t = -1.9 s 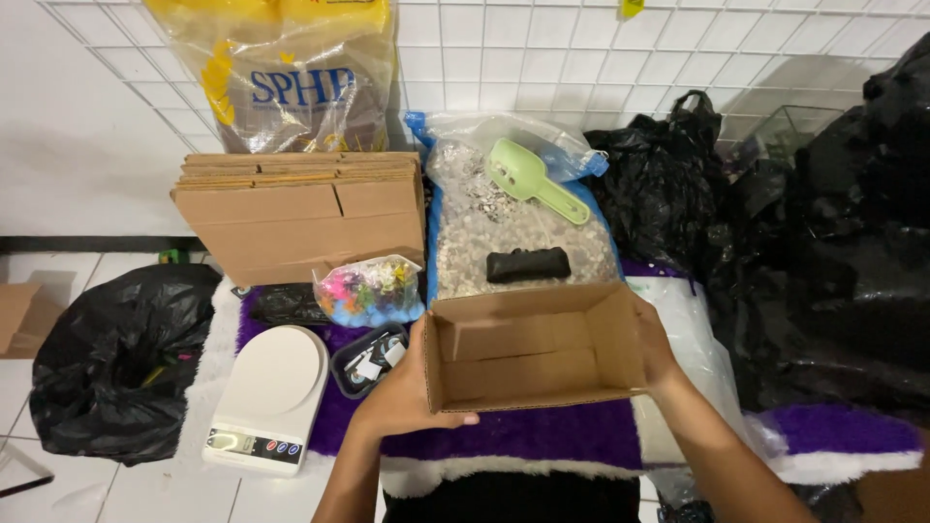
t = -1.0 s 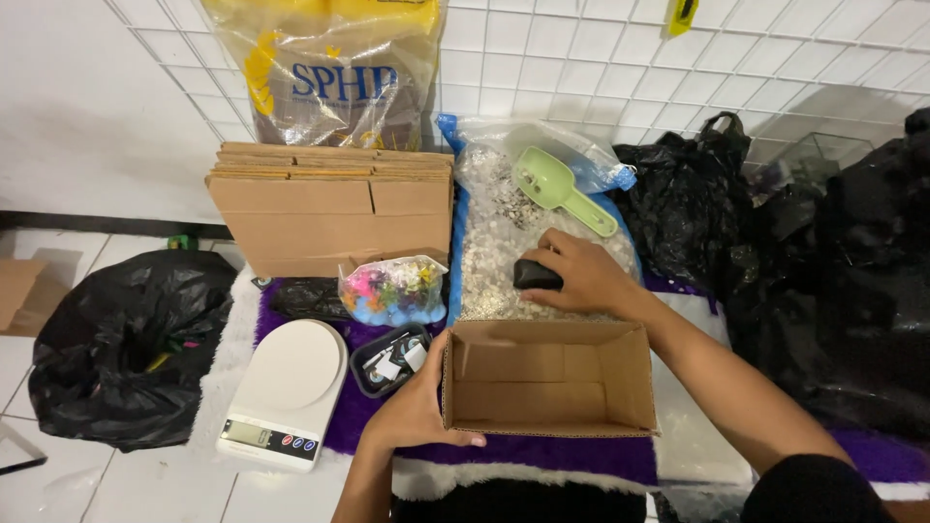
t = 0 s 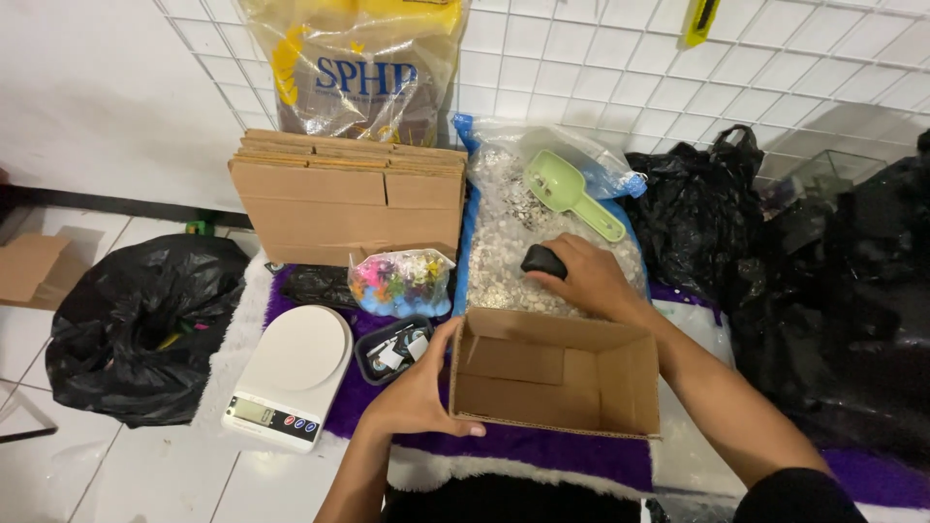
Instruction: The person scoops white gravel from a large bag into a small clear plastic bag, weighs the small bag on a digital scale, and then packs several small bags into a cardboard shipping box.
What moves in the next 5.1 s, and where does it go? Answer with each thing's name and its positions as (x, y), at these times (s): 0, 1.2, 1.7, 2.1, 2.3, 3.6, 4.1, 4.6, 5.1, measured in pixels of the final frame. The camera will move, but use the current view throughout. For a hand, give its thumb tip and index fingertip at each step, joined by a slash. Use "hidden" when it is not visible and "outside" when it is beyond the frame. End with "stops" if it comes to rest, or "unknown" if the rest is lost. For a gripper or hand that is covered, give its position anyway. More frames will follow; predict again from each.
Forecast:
small brown cardboard box: (555, 372) (597, 292) (596, 291) (600, 289) (607, 272) (593, 250) (592, 244) (602, 267) (600, 265)
small black wrapped packet: (555, 264) (571, 306) (570, 314) (569, 318) (574, 303) (598, 260) stops
small round-logo sticker: hidden hidden hidden hidden hidden hidden (641, 275) (649, 228) (632, 238)
left hand: (477, 432)/(465, 318) (537, 353)/(515, 251) (538, 352)/(516, 250) (537, 347)/(513, 244) (536, 335)/(513, 233) (526, 313)/(501, 212) (526, 313)/(503, 207) (536, 322)/(515, 218) (542, 328)/(508, 228)
right hand: (530, 279)/(540, 252) (556, 330)/(547, 285) (557, 319)/(546, 297) (566, 316)/(563, 309) (577, 286)/(577, 286) (443, 367)/(440, 367) (662, 283)/(651, 261) (673, 228)/(656, 199) (646, 240)/(646, 228)

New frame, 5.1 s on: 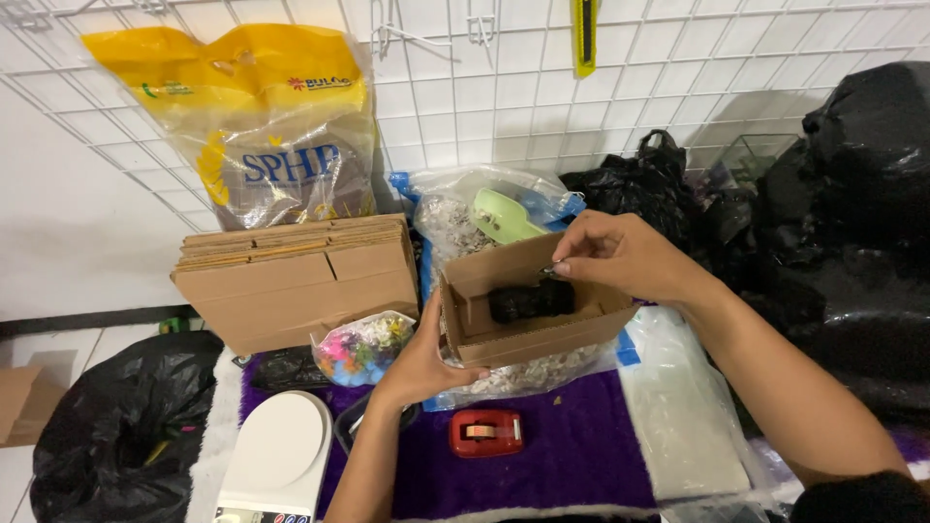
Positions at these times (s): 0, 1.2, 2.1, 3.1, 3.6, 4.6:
small round-logo sticker: (549, 272) (556, 246) (551, 247) (549, 250) (546, 250) (543, 257)
right hand: (562, 270)/(559, 260) (569, 248)/(556, 244) (562, 241)/(551, 237) (565, 245)/(568, 231) (563, 252)/(554, 241) (557, 255)/(578, 250)

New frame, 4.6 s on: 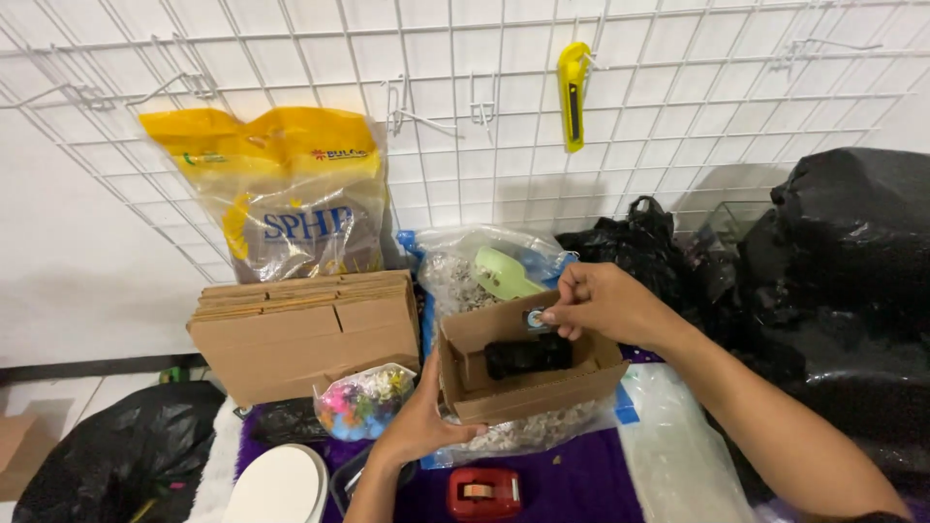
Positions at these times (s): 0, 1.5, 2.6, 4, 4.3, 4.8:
small round-logo sticker: (536, 318) (519, 381) hidden hidden hidden hidden
left hand: (482, 434)/(447, 336) (480, 432)/(446, 342) (485, 391)/(472, 340) (466, 372)/(470, 360) (489, 382)/(498, 364) (550, 377)/(544, 341)
right hand: (549, 316)/(569, 312) (531, 375)/(533, 386) (613, 328)/(616, 285) (585, 338)/(580, 331) (589, 336)/(578, 303) (558, 324)/(575, 259)

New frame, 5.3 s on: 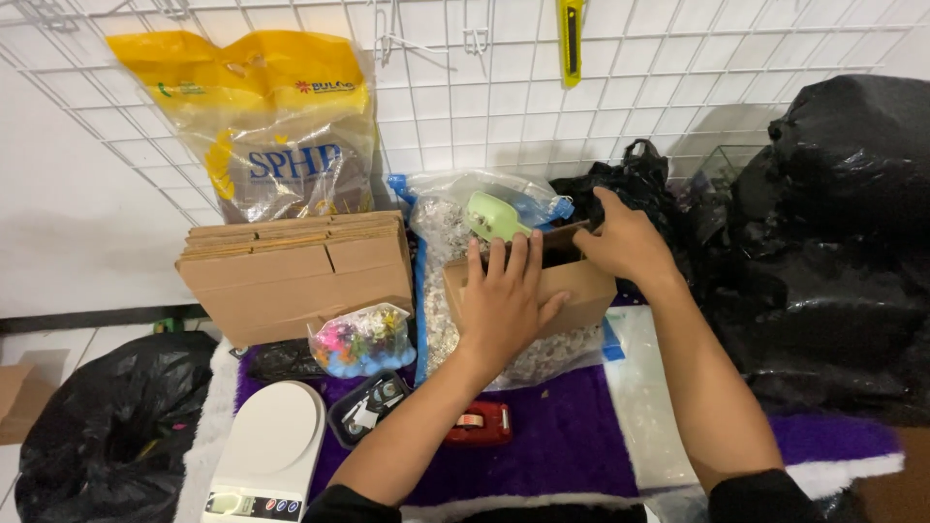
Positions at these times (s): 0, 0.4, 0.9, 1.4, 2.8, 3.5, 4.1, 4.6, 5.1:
left hand: (564, 294)/(534, 233) (569, 291)/(532, 240) (548, 294)/(521, 263) (518, 280)/(523, 270) (492, 306)/(493, 293) (468, 285)/(420, 265) (466, 269)/(442, 248) (458, 270)/(429, 255) (469, 287)/(436, 277)
right hand: (581, 232)/(602, 194) (597, 228)/(598, 215) (566, 281)/(566, 250) (546, 283)/(570, 271) (541, 277)/(551, 234) (584, 255)/(588, 223) (587, 254)/(581, 237) (585, 253)/(582, 232) (583, 265)/(585, 245)

